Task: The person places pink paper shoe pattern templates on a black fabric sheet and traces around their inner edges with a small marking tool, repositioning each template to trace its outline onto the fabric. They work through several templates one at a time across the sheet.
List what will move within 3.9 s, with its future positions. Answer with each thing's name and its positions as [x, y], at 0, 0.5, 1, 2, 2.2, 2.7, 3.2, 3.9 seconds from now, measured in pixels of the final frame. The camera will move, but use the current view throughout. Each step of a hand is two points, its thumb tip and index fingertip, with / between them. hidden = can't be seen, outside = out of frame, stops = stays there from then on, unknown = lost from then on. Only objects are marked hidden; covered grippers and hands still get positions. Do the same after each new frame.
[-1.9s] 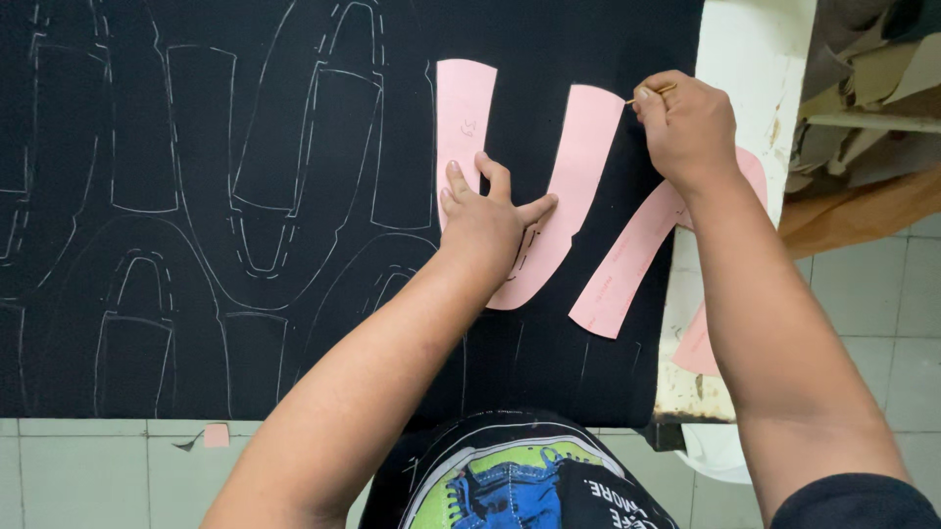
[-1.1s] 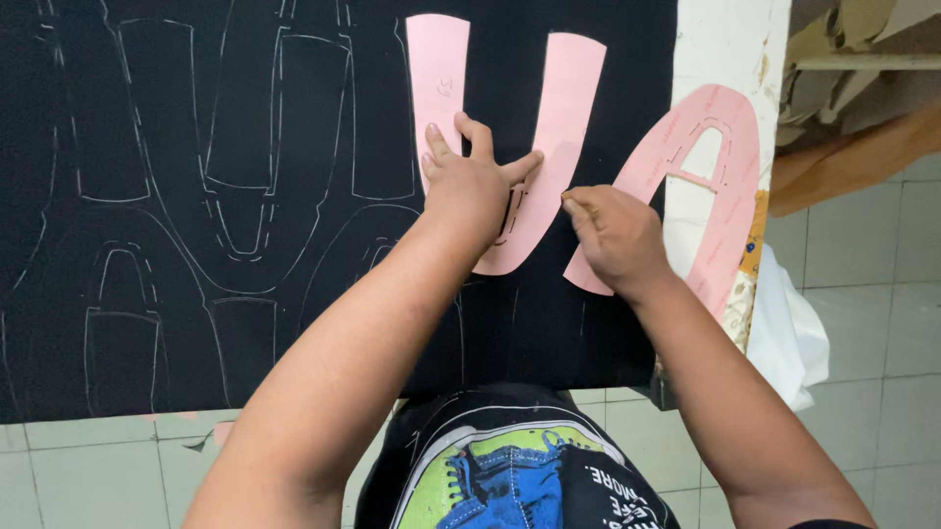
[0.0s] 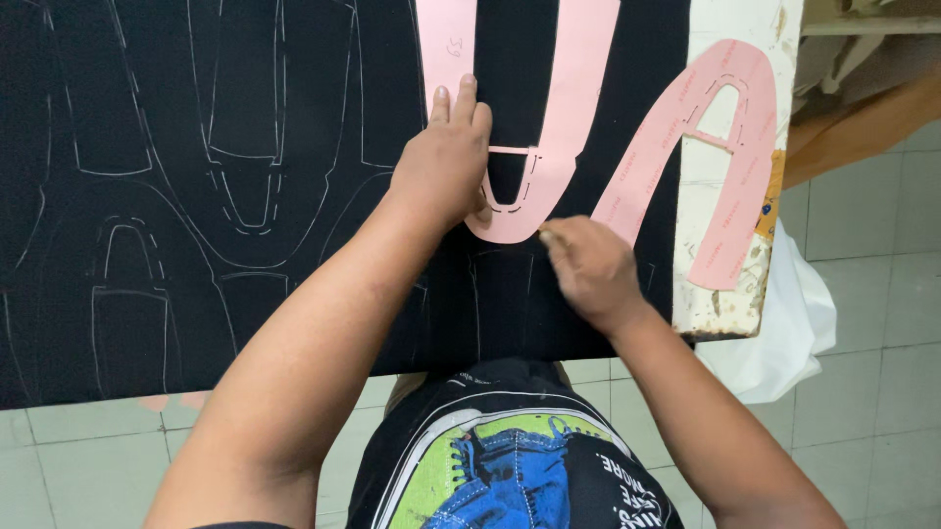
pink U-shaped paper shoe template: [556, 153] [556, 153] [556, 153] [556, 153] [556, 153] [556, 153] [555, 151] [776, 67]
thin gold marking tool: [547, 232] [512, 255] [485, 251] [440, 160] [472, 82] [622, 93] [646, 75] hidden
left hand: [477, 214]/[477, 124] [465, 199]/[464, 135] [458, 185]/[466, 129] [522, 220]/[521, 173] [492, 182]/[467, 142] [467, 187]/[454, 155] [467, 189]/[455, 158] [459, 198]/[457, 164]
right hand: [545, 235]/[547, 228] [509, 263]/[509, 257] [482, 257]/[483, 246] [439, 166]/[437, 165] [466, 87]/[463, 86] [606, 102]/[601, 89] [612, 87]/[606, 86] [897, 67]/[866, 113]

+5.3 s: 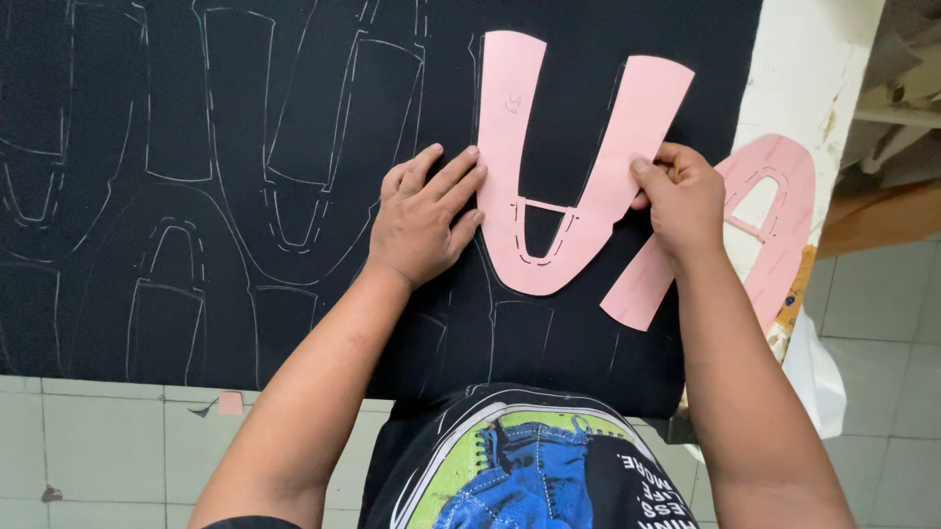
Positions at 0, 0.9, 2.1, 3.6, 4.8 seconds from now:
pink U-shaped paper shoe template: [595, 213] [593, 215] [594, 209] [592, 196] [544, 169]
pink U-shaped paper shoe template: [735, 176] [735, 176] [735, 176] [735, 176] [712, 209]
thin gold marking tool: hidden [667, 164] hidden [589, 213] hidden
left hand: [481, 214]/[479, 168] [478, 211]/[475, 169] [479, 214]/[477, 172] [481, 215]/[478, 172] [418, 231]/[430, 185]
right hand: [637, 161]/[637, 153] [632, 164]/[647, 160] [654, 146]/[652, 138] [574, 210]/[562, 204] [737, 298]/[796, 295]

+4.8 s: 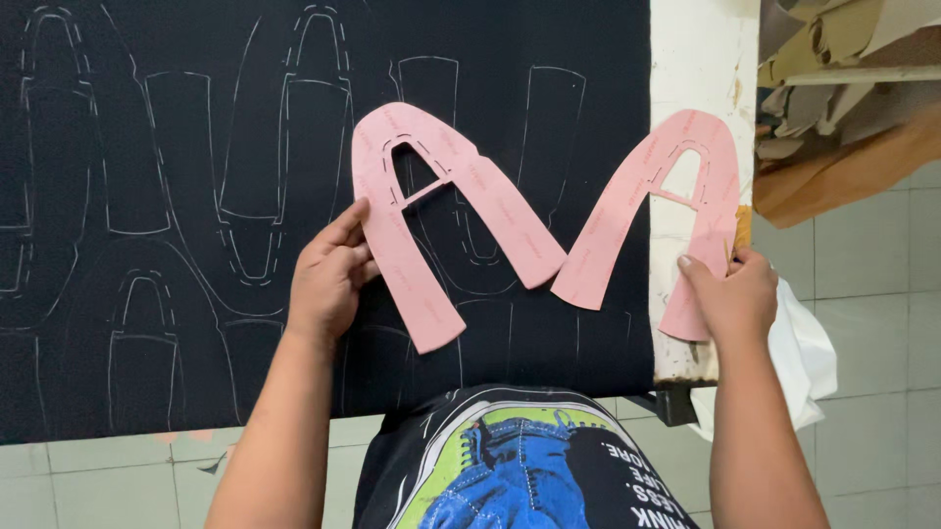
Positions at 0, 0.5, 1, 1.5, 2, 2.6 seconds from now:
pink U-shaped paper shoe template: [468, 170] [463, 173] [504, 164] [610, 59] stops
pink U-shaped paper shoe template: [632, 184] [809, 101] hidden hidden hidden hidden
thin gold marking tool: hidden hidden [578, 211] [662, 146] [659, 152] [659, 153]
left hand: [360, 245]/[368, 202] [377, 253]/[368, 214] [393, 222]/[383, 185] [464, 218]/[460, 161] [451, 199]/[458, 167] [465, 188]/[464, 174]
right hand: [685, 266]/[741, 254] [870, 91]/[873, 73] [571, 239]/[566, 233] [630, 152]/[634, 144] [624, 162]/[635, 146] [631, 162]/[637, 148]

